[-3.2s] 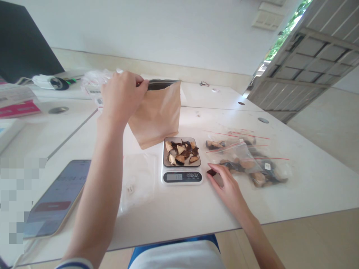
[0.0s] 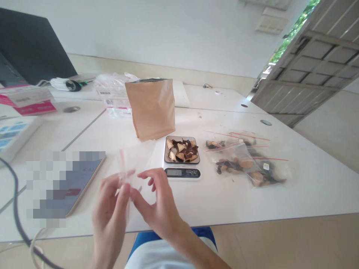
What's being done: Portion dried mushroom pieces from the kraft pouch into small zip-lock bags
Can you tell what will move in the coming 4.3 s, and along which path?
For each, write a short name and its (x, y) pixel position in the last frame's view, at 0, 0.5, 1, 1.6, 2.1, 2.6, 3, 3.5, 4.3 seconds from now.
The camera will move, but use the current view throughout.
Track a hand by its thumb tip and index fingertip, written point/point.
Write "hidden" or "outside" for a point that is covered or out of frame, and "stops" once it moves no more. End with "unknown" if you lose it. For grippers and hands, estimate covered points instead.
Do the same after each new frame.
clear zip-lock bag with red seal: (135, 166) (142, 159) (143, 167) (146, 148) (148, 148) (149, 149) (156, 154) (164, 150) (135, 171)
left hand: (123, 183)/(129, 174) (147, 184)/(149, 168) (123, 168)/(124, 171) (128, 141)/(131, 147) (134, 147)/(132, 148) (136, 148)/(136, 137) (143, 154)/(144, 137) (139, 139)/(137, 129) (127, 106)/(119, 86)
right hand: (138, 189)/(141, 175) (153, 180)/(148, 179) (180, 167)/(177, 167) (202, 154)/(198, 151) (189, 157)/(188, 157) (190, 158)/(186, 157) (168, 145)/(165, 134) (152, 125)/(150, 120) (149, 88)/(146, 86)

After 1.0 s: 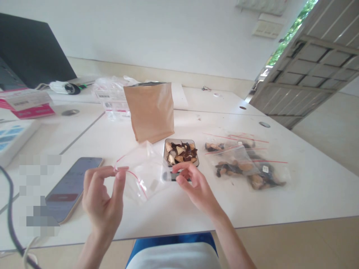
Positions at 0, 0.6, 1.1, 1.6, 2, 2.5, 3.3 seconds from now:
clear zip-lock bag with red seal: (141, 171) (144, 151) (146, 152) (147, 153) (154, 157) (162, 153) (132, 175)
left hand: (120, 173)/(121, 176) (126, 145)/(129, 150) (132, 151)/(130, 151) (134, 152)/(134, 141) (140, 158)/(142, 140) (137, 143)/(135, 133) (125, 110)/(117, 90)
right hand: (178, 171)/(176, 170) (201, 157)/(196, 155) (188, 161)/(187, 160) (189, 161)/(185, 161) (166, 149)/(163, 138) (150, 129)/(148, 124) (147, 91)/(145, 89)

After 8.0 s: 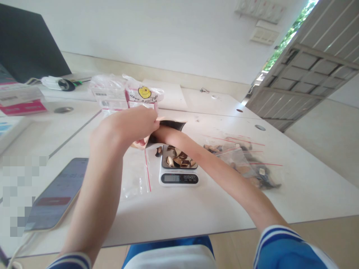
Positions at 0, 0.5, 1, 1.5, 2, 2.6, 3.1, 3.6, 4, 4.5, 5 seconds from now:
brown kraft paper pouch: hidden hidden (146, 122) (144, 115) (143, 115) (143, 112) stops
clear zip-lock bag with red seal: (135, 173) (135, 173) (135, 173) (135, 173) (135, 173) (135, 173) (135, 173) (135, 173) (135, 173) (128, 181) (146, 181)
right hand: (142, 137)/(143, 139) (153, 139)/(148, 146) (177, 112)/(167, 113) (169, 120)/(161, 122) (157, 152)/(153, 151) (174, 149)/(174, 146) (204, 165)/(197, 166) (207, 177)/(202, 177) (208, 178)/(202, 178) (197, 182)/(191, 181) (174, 176)/(173, 173)

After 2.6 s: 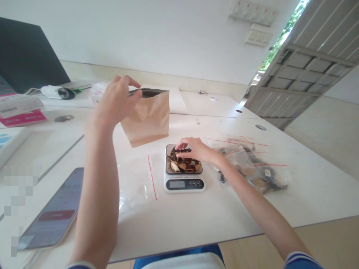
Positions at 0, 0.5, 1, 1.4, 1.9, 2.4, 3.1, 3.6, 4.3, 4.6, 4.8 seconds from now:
clear zip-lock bag with red seal: (137, 182) (137, 182) (137, 182) (137, 182) (133, 190) (154, 190) (152, 154) (154, 152) stops
small brown dried mushroom piece: hidden hidden hidden hidden hidden hidden hidden (194, 166) (210, 161) (209, 165) (209, 166)
right hand: (178, 154)/(178, 151) (210, 169)/(203, 170) (214, 181)/(208, 181) (214, 182)/(208, 182) (204, 188)/(198, 186) (181, 183)/(180, 179) (202, 170)/(197, 167) (193, 168)/(190, 167) (214, 164)/(210, 163) (213, 167)/(208, 165) (213, 169)/(207, 168)

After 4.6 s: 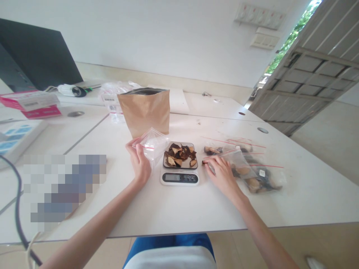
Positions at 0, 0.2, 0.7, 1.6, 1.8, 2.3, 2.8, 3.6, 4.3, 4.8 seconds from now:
bunch of dried mushroom pieces: (180, 155) (180, 155) (180, 155) (178, 155) (178, 155) (177, 150) (162, 141) (155, 147) (150, 151) (150, 151)
left hand: (136, 144)/(139, 142) (136, 144)/(139, 143) (136, 143)/(139, 143) (139, 143)/(142, 143) (139, 144)/(141, 143) (138, 143)/(140, 143) (144, 144)/(144, 142) (136, 143)/(140, 142) stops
right hand: (208, 164)/(203, 163) (207, 166)/(202, 165) (204, 172)/(199, 175) (181, 155)/(181, 148) (180, 156)/(182, 149) (181, 142)/(184, 142) (159, 143)/(162, 142) (132, 124)/(139, 131) (163, 162)/(164, 151) (170, 153)/(170, 153)

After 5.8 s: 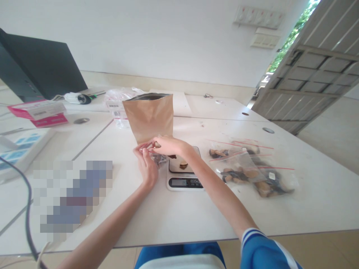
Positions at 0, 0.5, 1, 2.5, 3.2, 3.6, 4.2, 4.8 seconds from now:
clear zip-lock bag with red seal: (158, 157) (158, 150) (156, 151) (166, 162) (181, 191) (183, 190) (185, 196) (184, 197)
bunch of dried mushroom pieces: (159, 159) (157, 154) (156, 154) (165, 161) (178, 193) (180, 193) (180, 197) (180, 200)
left hand: (143, 148)/(145, 146) (140, 148)/(143, 146) (139, 148)/(142, 147) (143, 171)/(149, 155) (159, 174)/(161, 174) (158, 177)/(161, 174) (159, 182)/(160, 182) (164, 187)/(165, 187)
right hand: (150, 150)/(152, 151) (165, 137)/(163, 138) (175, 169)/(170, 166) (175, 168)/(169, 158) (200, 176)/(198, 174) (204, 179)/(199, 174) (215, 184)/(209, 185) (207, 187)/(204, 187)

